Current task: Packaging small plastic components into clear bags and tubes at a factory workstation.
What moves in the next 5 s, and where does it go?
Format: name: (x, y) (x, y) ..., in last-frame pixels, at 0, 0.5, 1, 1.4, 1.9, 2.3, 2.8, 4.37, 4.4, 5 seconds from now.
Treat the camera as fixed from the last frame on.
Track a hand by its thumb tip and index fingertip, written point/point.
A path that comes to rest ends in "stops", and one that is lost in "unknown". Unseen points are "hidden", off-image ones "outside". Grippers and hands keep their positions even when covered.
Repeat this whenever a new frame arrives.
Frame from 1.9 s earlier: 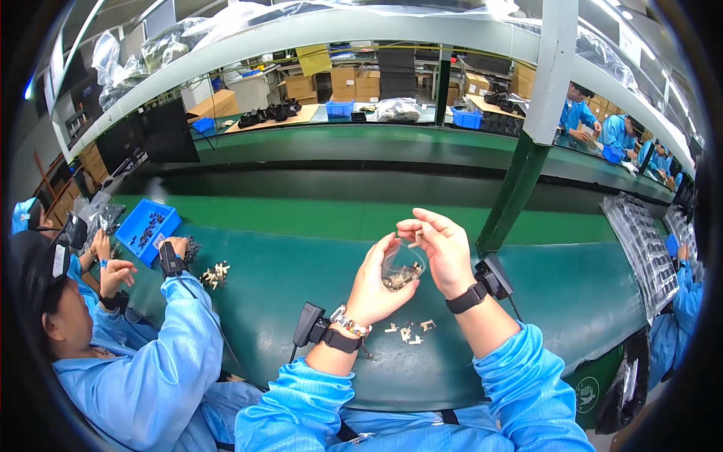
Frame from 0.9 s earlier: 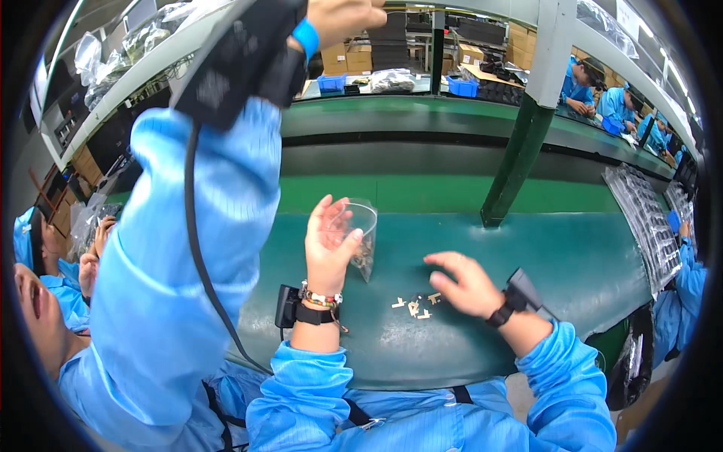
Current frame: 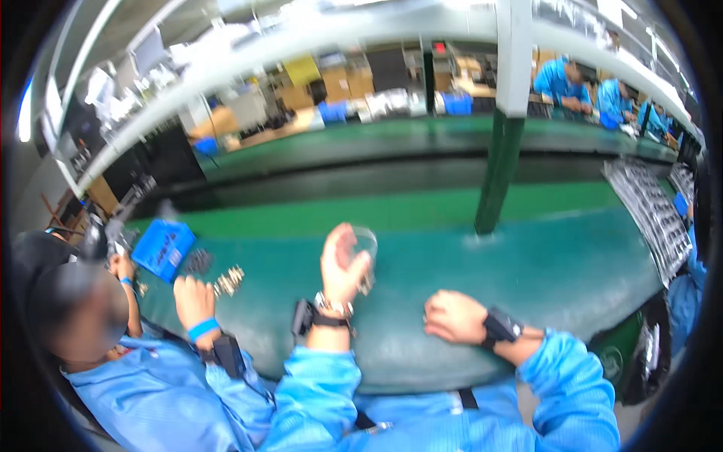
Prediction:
small clear bag of components: (364, 260) (368, 259) (370, 264) (370, 264) (370, 264) (370, 264) (370, 264) (370, 264) (370, 264) (371, 241)
handful of small beige and black components: (412, 313) (412, 313) (437, 333) (443, 401) (435, 345) (427, 303) (430, 307) (443, 287) (437, 278) (395, 220)
left hand: (367, 260)/(347, 230) (376, 266)/(359, 235) (446, 424)/(462, 421) (430, 380)/(449, 380) (430, 326)/(441, 308) (392, 291)/(417, 253) (348, 261)/(348, 250) (395, 299)/(345, 243) (394, 299)/(342, 240) (394, 258)/(372, 222)
right hand: (428, 335)/(435, 327) (445, 309)/(445, 312) (434, 312)/(416, 334) (434, 379)/(426, 409) (470, 311)/(438, 310) (447, 287)/(424, 279) (440, 300)/(429, 292) (453, 271)/(435, 268) (451, 260)/(433, 257) (411, 191)/(382, 199)

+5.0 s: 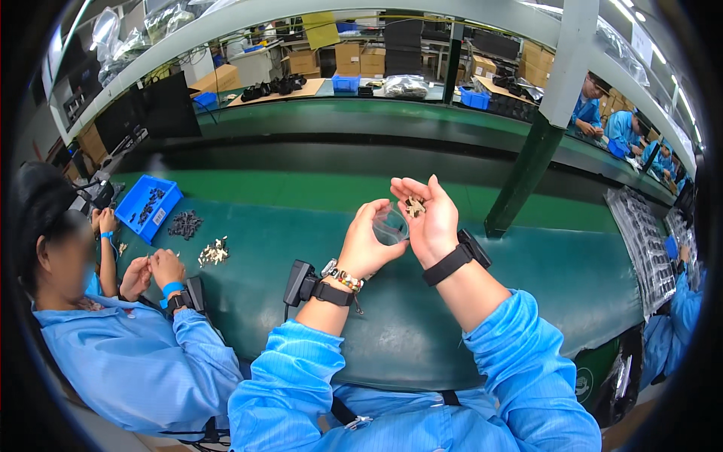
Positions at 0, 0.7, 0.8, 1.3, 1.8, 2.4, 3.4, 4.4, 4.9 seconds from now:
small clear bag of components: (389, 226) (351, 219) (344, 225) (307, 252) (325, 247) (329, 254) stops
sheet of beige and black adhesive components: hidden hidden hidden outside outside outside (436, 290) (433, 291) (437, 282)
left hand: (407, 246)/(388, 204) (366, 215)/(343, 171) (362, 222)/(344, 177) (316, 271)/(315, 213) (319, 273)/(336, 225) (327, 301)/(338, 232) (410, 5)/outside outside (595, 401)/(621, 362)
right hand: (437, 180)/(405, 182) (457, 147)/(429, 149) (460, 134)/(438, 134) outside outside outside (453, 348)/(442, 341) (449, 346)/(441, 337) (452, 341)/(448, 333)

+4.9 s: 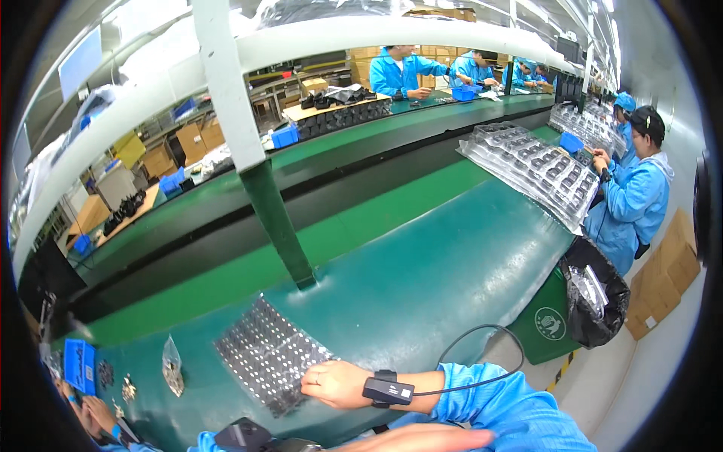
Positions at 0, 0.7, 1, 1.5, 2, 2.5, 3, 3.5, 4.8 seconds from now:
sheet of beige and black adhesive components: (271, 355) (267, 352) (305, 326) (312, 344) (309, 337) (298, 354) (314, 343) (321, 345) (308, 346)
clear protective film: hidden hidden hidden hidden hidden hidden (308, 344) (314, 348) (459, 319)
right hand: (318, 399)/(310, 393) (319, 386)/(307, 383) (360, 334)/(358, 331) (368, 308)/(365, 298) (371, 302)/(369, 289) (295, 342)/(284, 328) (247, 335)/(262, 342) (257, 344)/(263, 350) (550, 273)/(540, 282)

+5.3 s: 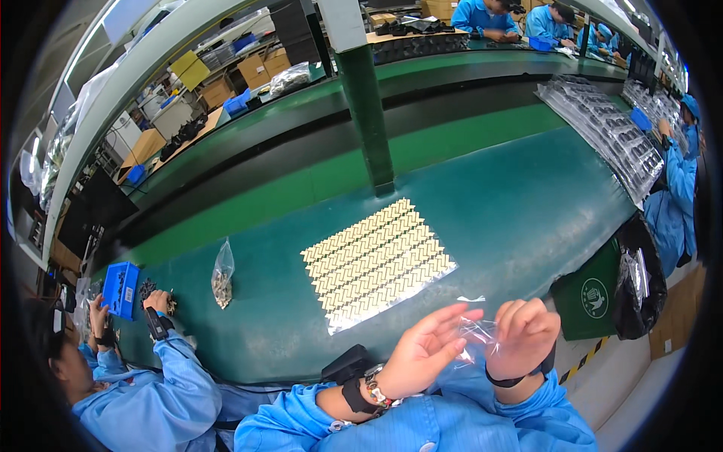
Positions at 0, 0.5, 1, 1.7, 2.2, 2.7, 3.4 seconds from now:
clear protective film: (477, 336) (552, 300) (630, 313) (632, 263) hidden hidden hidden
green trash bin with black liner: (610, 285) (610, 285) (610, 285) (610, 285) (621, 281) (608, 268) hidden
left hand: (463, 352)/(463, 302) (460, 361)/(475, 323) (444, 359)/(462, 333) (442, 364)/(457, 339) (447, 361)/(465, 337) (454, 361)/(476, 335) unknown
right hand: (534, 340)/(530, 327) (549, 303)/(560, 298) (639, 307)/(632, 309) (622, 262)/(628, 263) (600, 247)/(598, 243) (585, 265)/(582, 260) unknown

